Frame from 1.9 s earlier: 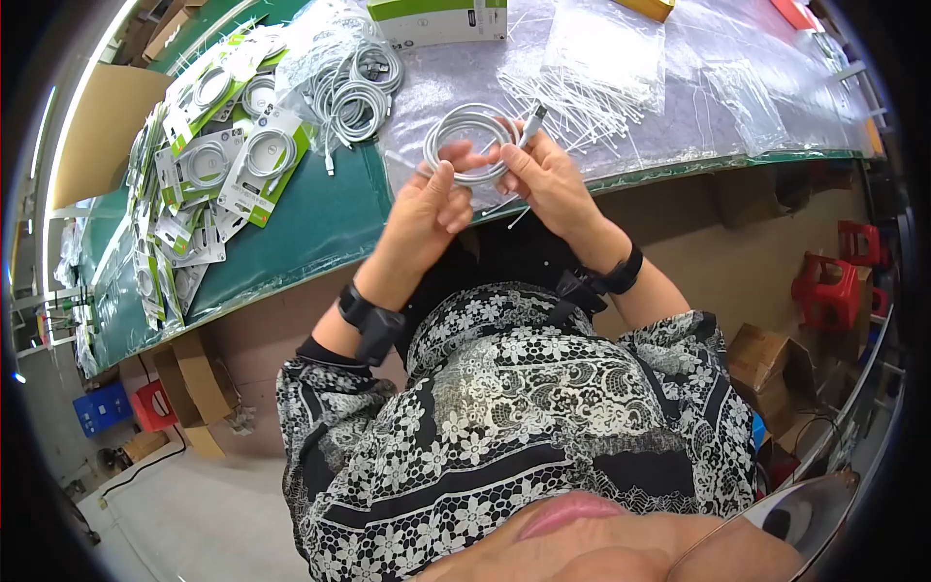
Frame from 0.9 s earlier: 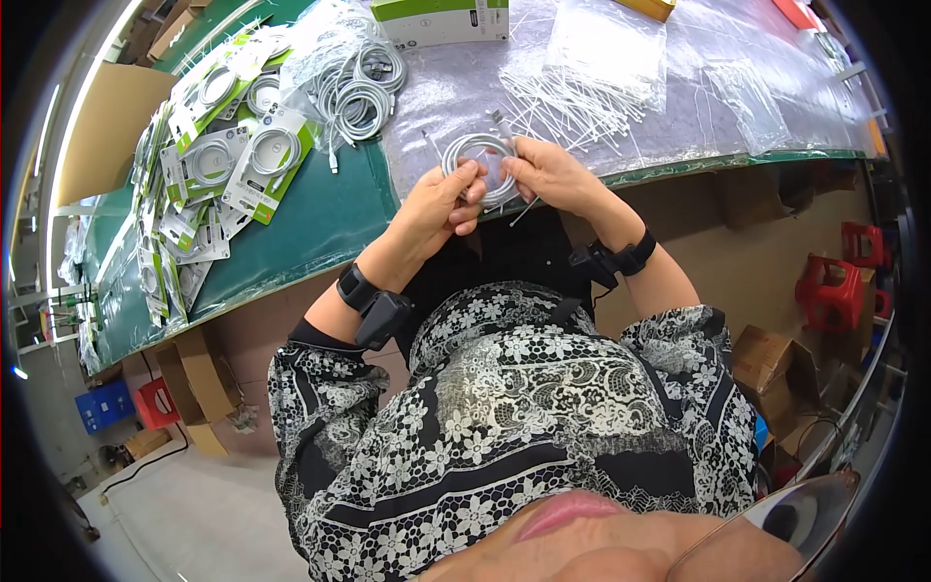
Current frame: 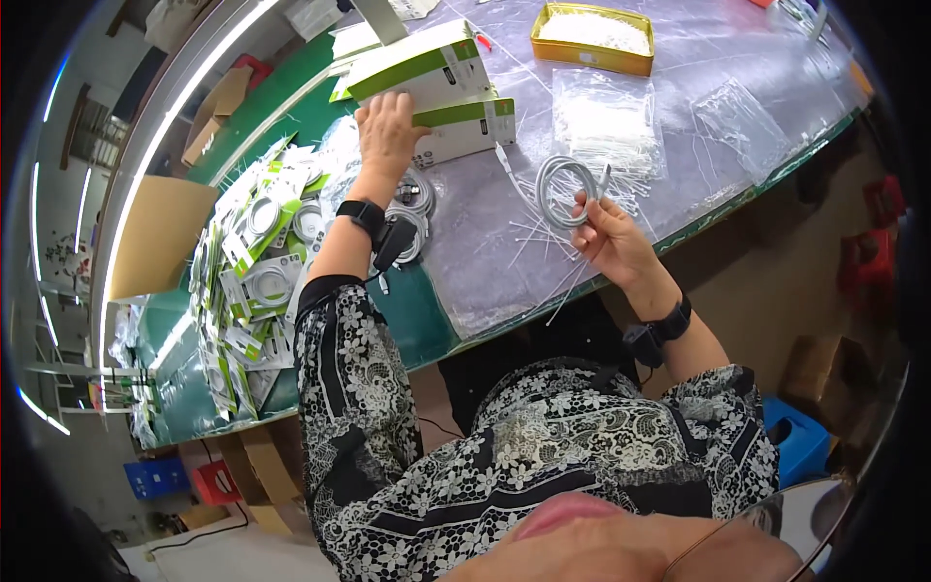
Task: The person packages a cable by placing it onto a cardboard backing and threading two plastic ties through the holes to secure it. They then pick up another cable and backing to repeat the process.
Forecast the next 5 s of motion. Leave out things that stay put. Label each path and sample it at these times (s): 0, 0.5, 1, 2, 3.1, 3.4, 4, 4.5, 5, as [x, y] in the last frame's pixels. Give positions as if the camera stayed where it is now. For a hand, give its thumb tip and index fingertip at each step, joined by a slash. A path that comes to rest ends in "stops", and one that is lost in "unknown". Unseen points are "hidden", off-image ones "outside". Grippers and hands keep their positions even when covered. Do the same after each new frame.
coiled white USB cable: [566, 191] [501, 156] [485, 176] [499, 215] [507, 211] [508, 220] [525, 224] [535, 226] [536, 242]
green and white backing card: [458, 128] [478, 131] [490, 156] [512, 199] [518, 218] [528, 223] [541, 245] [548, 246] [557, 263]
left hand: [427, 128]/[411, 107] [421, 140]/[413, 137] [503, 207]/[503, 191] [498, 229]/[514, 219] [500, 241]/[518, 232] [510, 241]/[527, 221] [524, 261]/[536, 237] [523, 259]/[536, 245] [536, 259]/[549, 251]
right hand: [594, 199]/[577, 195] [522, 174]/[511, 168] [508, 198]/[497, 186] [536, 236]/[519, 232] [536, 248]/[523, 237] [543, 247]/[525, 239] [558, 249]/[539, 243] [561, 263]/[537, 249] [564, 276]/[543, 261]

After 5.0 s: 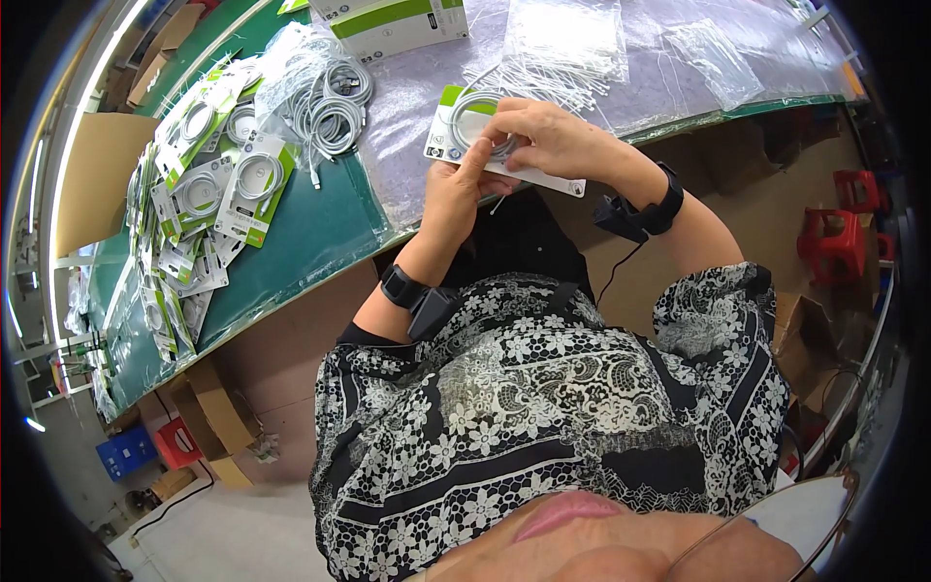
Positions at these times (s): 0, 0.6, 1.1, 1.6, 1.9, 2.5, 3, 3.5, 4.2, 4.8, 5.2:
coiled white USB cable: [483, 122] [404, 92] [425, 87] [432, 92] [436, 93] hidden hidden [455, 105] [423, 89] [413, 95] [443, 97]
green and white backing card: [506, 141] [440, 101] [458, 97] [484, 100] [463, 88] [408, 94] [410, 95] [503, 98] [476, 94] [457, 87] [481, 91]
white plastic tie: [499, 204] [499, 204] [498, 198] [490, 145] [479, 110] [477, 103] [482, 110] hidden hidden [419, 147] [467, 123]
left hand: [483, 139]/[498, 136] [413, 106]/[424, 108] [430, 105]/[443, 106] [425, 100]/[454, 101] [419, 112]/[436, 118] [413, 117]/[414, 126] [417, 120]/[415, 126] [435, 124]/[476, 118] [422, 106]/[457, 103] [440, 116]/[466, 113] [450, 120]/[474, 114]
right hand: [514, 159]/[490, 141] [517, 216]/[524, 212] [517, 202]/[517, 212] [530, 174]/[531, 169] [518, 148]/[522, 142] [497, 139]/[496, 132] [500, 144]/[499, 135] [499, 140]/[495, 131] [515, 140]/[509, 121] [486, 140]/[477, 128] [503, 141]/[499, 139]

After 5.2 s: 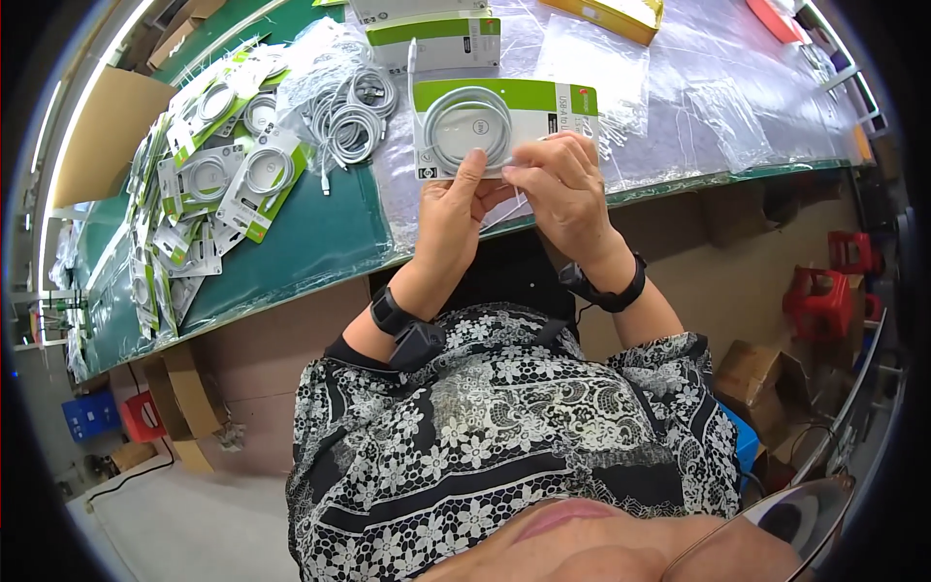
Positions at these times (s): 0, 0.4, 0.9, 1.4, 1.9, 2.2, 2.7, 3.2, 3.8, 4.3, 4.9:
coiled white USB cable: [468, 128] [489, 132] [558, 168] [644, 218] [665, 261] [658, 259] [514, 133] [509, 130] [503, 130] [507, 134] [507, 137]
green and white backing card: [506, 128] [520, 125] [544, 167] [556, 178] [571, 201] [567, 199] [521, 127] [509, 121] [511, 121] [525, 129] [521, 128]
white plastic tie: [506, 178] [515, 160] hidden hidden hidden hidden [536, 157] [531, 164] [530, 163] [522, 179] [538, 163]
left hand: [472, 153]/[495, 150] [490, 158]/[506, 149] [513, 182]/[511, 160] [523, 200]/[525, 170] [525, 206]/[539, 187] [523, 203]/[536, 184] [502, 164]/[501, 144] [494, 158]/[493, 137] [488, 155]/[491, 135] [494, 164]/[502, 146] unknown
right hand: [520, 181]/[516, 180] [529, 178]/[531, 179] [544, 184]/[542, 182] [527, 198]/[531, 156] [531, 217]/[521, 171] [543, 209]/[542, 160] [555, 162]/[555, 144] [558, 175]/[552, 157] [553, 175]/[547, 161] [550, 185]/[541, 180] [561, 177]/[558, 163]

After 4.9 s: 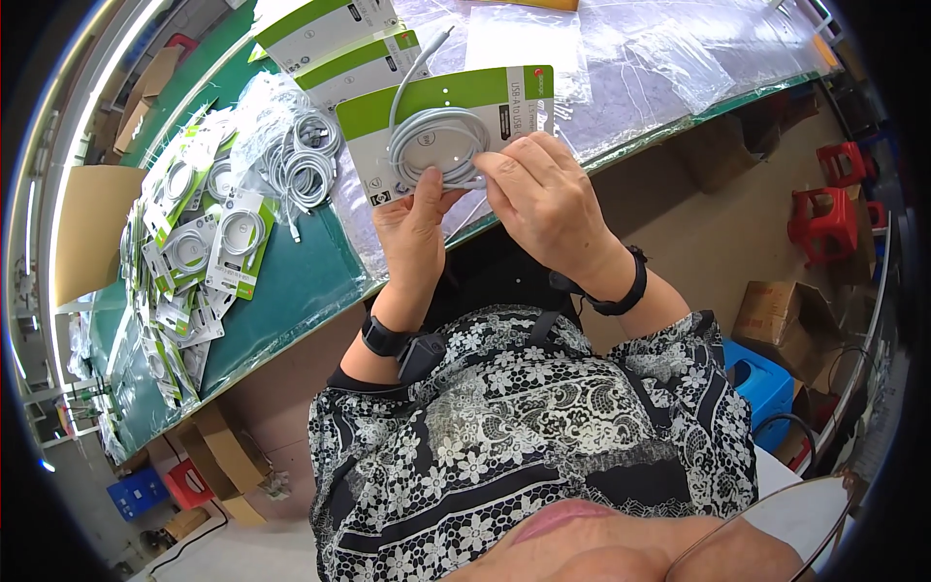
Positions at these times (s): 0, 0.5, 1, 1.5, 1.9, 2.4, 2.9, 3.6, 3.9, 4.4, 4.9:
coiled white USB cable: [438, 147] [440, 149] [441, 150] [447, 155] [450, 153] [433, 151] [435, 163] [438, 146] [438, 143] [396, 148] [407, 153]
green and white backing card: [450, 135] [448, 135] [447, 134] [453, 136] [450, 139] [457, 138] [464, 144] [449, 141] [458, 142] [408, 138] [410, 155]
white plastic tie: [470, 166] [470, 162] [471, 162] [469, 162] [468, 170] [466, 178] [463, 192] [463, 172] [460, 175] [460, 174] [432, 178]
right hand: [498, 173]/[487, 161] [498, 177]/[487, 162] [500, 174]/[490, 161] [500, 176]/[490, 163] [487, 169]/[486, 160] [485, 169]/[478, 134] [477, 181]/[466, 148] [489, 193]/[479, 187] [478, 211]/[473, 209] [477, 152]/[467, 151] [480, 183]/[486, 193]

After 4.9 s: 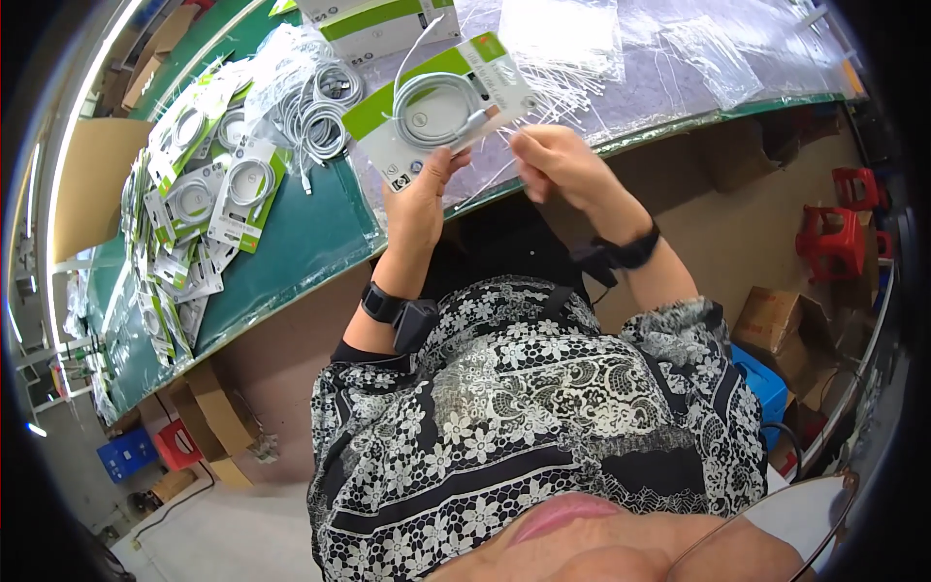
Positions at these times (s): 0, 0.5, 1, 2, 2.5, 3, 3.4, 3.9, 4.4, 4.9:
coiled white USB cable: [436, 109] [442, 114] [441, 110] [444, 110] [449, 102] [445, 112] [402, 111] [397, 122] [429, 128] [412, 104]
green and white backing card: [439, 111] [431, 118] [437, 118] [454, 117] [448, 109] [444, 120] [413, 111] [416, 117] [446, 122] [416, 100]
white plastic tie: [460, 137] [462, 142] [457, 143] [457, 144] [464, 141] [451, 153] [418, 141] [419, 151] [458, 158] [440, 129]
left hand: [446, 151]/[439, 128] [444, 155]/[440, 132] [443, 153]/[439, 131] [444, 153]/[446, 132] [445, 146]/[441, 125] [439, 152]/[443, 139] [410, 149]/[411, 133] [400, 161]/[397, 145] [424, 169]/[433, 162] [402, 146]/[409, 142]
right hand: [512, 146]/[515, 158] [481, 139]/[475, 133] [478, 143]/[474, 135] [483, 160]/[478, 157] [490, 143]/[486, 137] [467, 152]/[472, 150] [488, 136]/[490, 134] [474, 181]/[461, 165] [479, 152]/[460, 142] [456, 158]/[445, 153]

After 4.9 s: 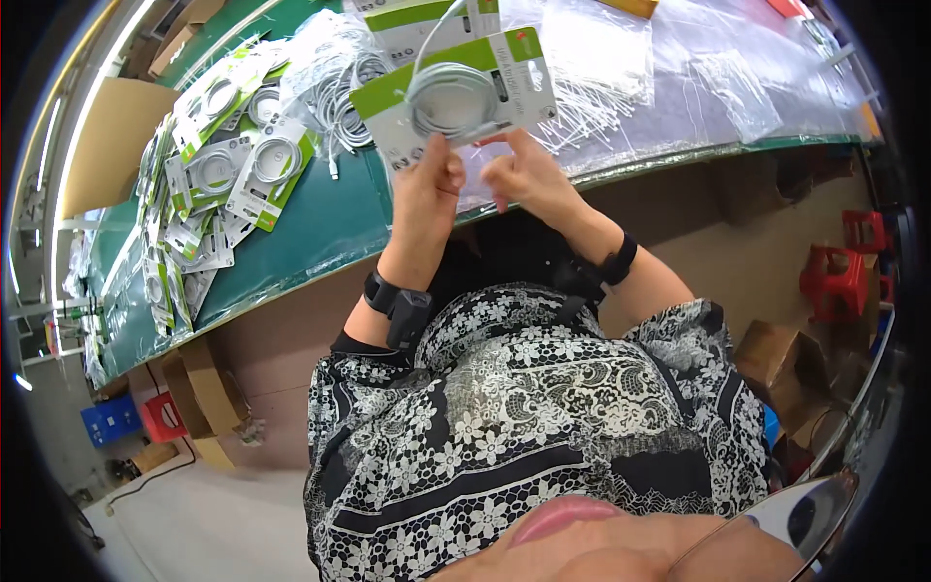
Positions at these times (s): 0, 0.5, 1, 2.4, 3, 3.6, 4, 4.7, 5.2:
coiled white USB cable: [451, 102] [463, 146] [481, 148] [508, 152] [521, 158] [470, 112] [456, 114] [457, 93] hidden
green and white backing card: [455, 99] [473, 143] [488, 145] [487, 147] [500, 166] [456, 126] [453, 124] [468, 93] [433, 85]
white plastic tie: [476, 129] [501, 139] hidden hidden hidden hidden hidden hidden hidden
white plastic tie: [506, 198] [506, 198] [506, 198] [506, 198] [506, 198] [506, 198] [517, 187] [501, 144] [457, 135]
left hand: [437, 141]/[444, 138] [439, 153]/[426, 119] [458, 156]/[441, 126] [462, 167]/[462, 144] [485, 177]/[480, 150] [431, 145]/[421, 120] [415, 140]/[415, 124] [425, 126]/[441, 119] [424, 140]/[431, 136]
right hand: [488, 159]/[477, 153] [495, 129]/[489, 126] [493, 161]/[508, 118] [518, 194]/[505, 169] [530, 187]/[520, 141] [529, 148]/[539, 132] [531, 177]/[529, 174] [521, 139]/[515, 122] [484, 138]/[478, 132]

